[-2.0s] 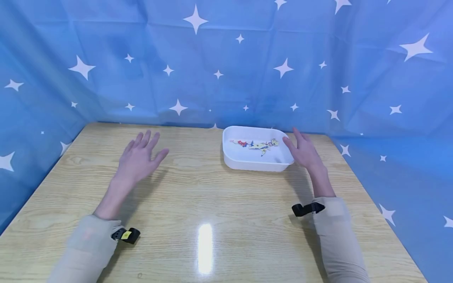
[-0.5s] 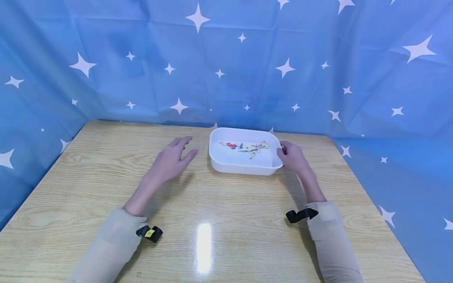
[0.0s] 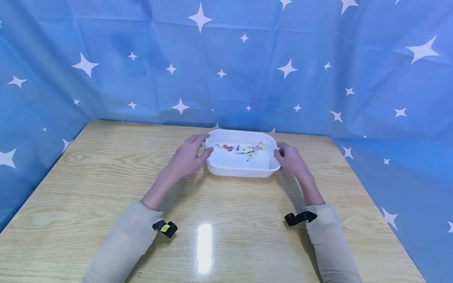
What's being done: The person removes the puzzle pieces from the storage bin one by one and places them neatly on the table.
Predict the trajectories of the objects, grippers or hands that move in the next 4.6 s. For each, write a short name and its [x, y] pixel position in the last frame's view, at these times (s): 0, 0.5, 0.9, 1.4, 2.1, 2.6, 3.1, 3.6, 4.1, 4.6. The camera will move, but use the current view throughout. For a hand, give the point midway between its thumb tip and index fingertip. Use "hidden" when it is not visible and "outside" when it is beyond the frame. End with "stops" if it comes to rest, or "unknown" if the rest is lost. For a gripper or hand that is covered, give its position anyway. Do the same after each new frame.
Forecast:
large yellow and blue puzzle piece: [243, 150] [243, 150] [243, 150] [243, 150] [243, 149] [242, 152] [244, 155] [244, 152] [241, 147] [234, 139]
left hand: [216, 142] [227, 141] [234, 142] [241, 144] [247, 149] [244, 154] [243, 157] [244, 156] [242, 150] [236, 142]

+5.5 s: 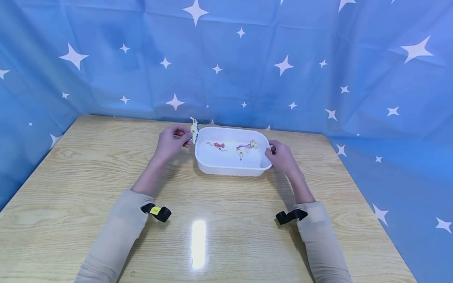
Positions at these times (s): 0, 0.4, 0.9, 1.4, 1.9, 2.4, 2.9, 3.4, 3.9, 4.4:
large yellow and blue puzzle piece: [194, 131] [186, 139] [183, 145] stops
left hand: [196, 133] [187, 139] [184, 147] [183, 147] [186, 139] [201, 135] [224, 140] [238, 144] [244, 147] [245, 149]

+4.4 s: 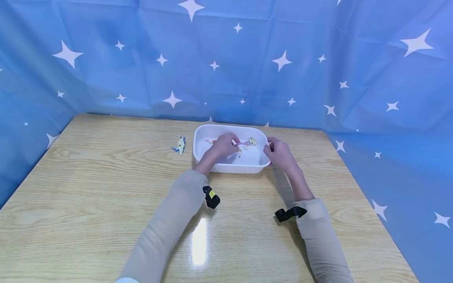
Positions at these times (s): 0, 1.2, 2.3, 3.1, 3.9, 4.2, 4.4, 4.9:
small yellow puzzle piece: [239, 153] [246, 151] [233, 141] [200, 138] [173, 140] stops
left hand: [244, 147] [248, 150] [235, 136] [203, 131] [174, 136] [171, 135] stops

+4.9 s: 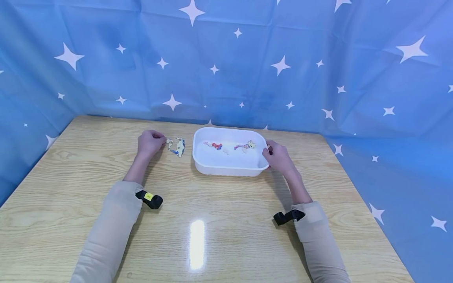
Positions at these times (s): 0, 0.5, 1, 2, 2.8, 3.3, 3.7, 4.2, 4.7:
curved purple puzzle piece: [240, 146] [240, 146] [240, 146] [240, 146] [240, 146] [241, 146] [241, 154] stops
left hand: [169, 138] [172, 134] [186, 128] [226, 135] [242, 141] [245, 148] [244, 152] [249, 156] [241, 152]

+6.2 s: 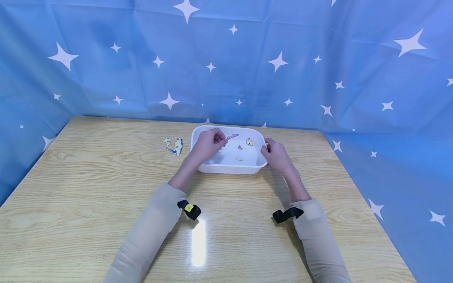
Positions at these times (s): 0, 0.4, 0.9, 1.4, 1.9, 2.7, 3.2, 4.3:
curved purple puzzle piece: [231, 137] [220, 131] [200, 123] [179, 126] [162, 133] [157, 142] stops
left hand: [231, 141] [219, 136] [200, 131] [181, 132] [164, 138] [157, 144] [156, 138] [194, 131]

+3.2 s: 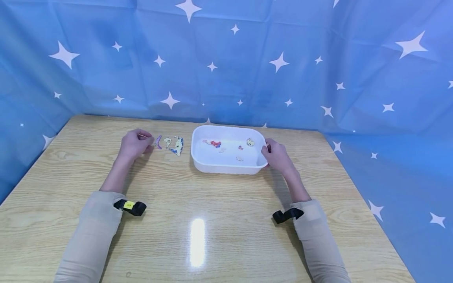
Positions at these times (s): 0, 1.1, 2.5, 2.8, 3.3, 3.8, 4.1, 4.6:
red puzzle piece: [215, 144] [215, 144] [215, 144] [218, 145] [220, 147] stops
left hand: [157, 138] [195, 131] [224, 137] [224, 142] [224, 147] [228, 146] [230, 142] [229, 138]

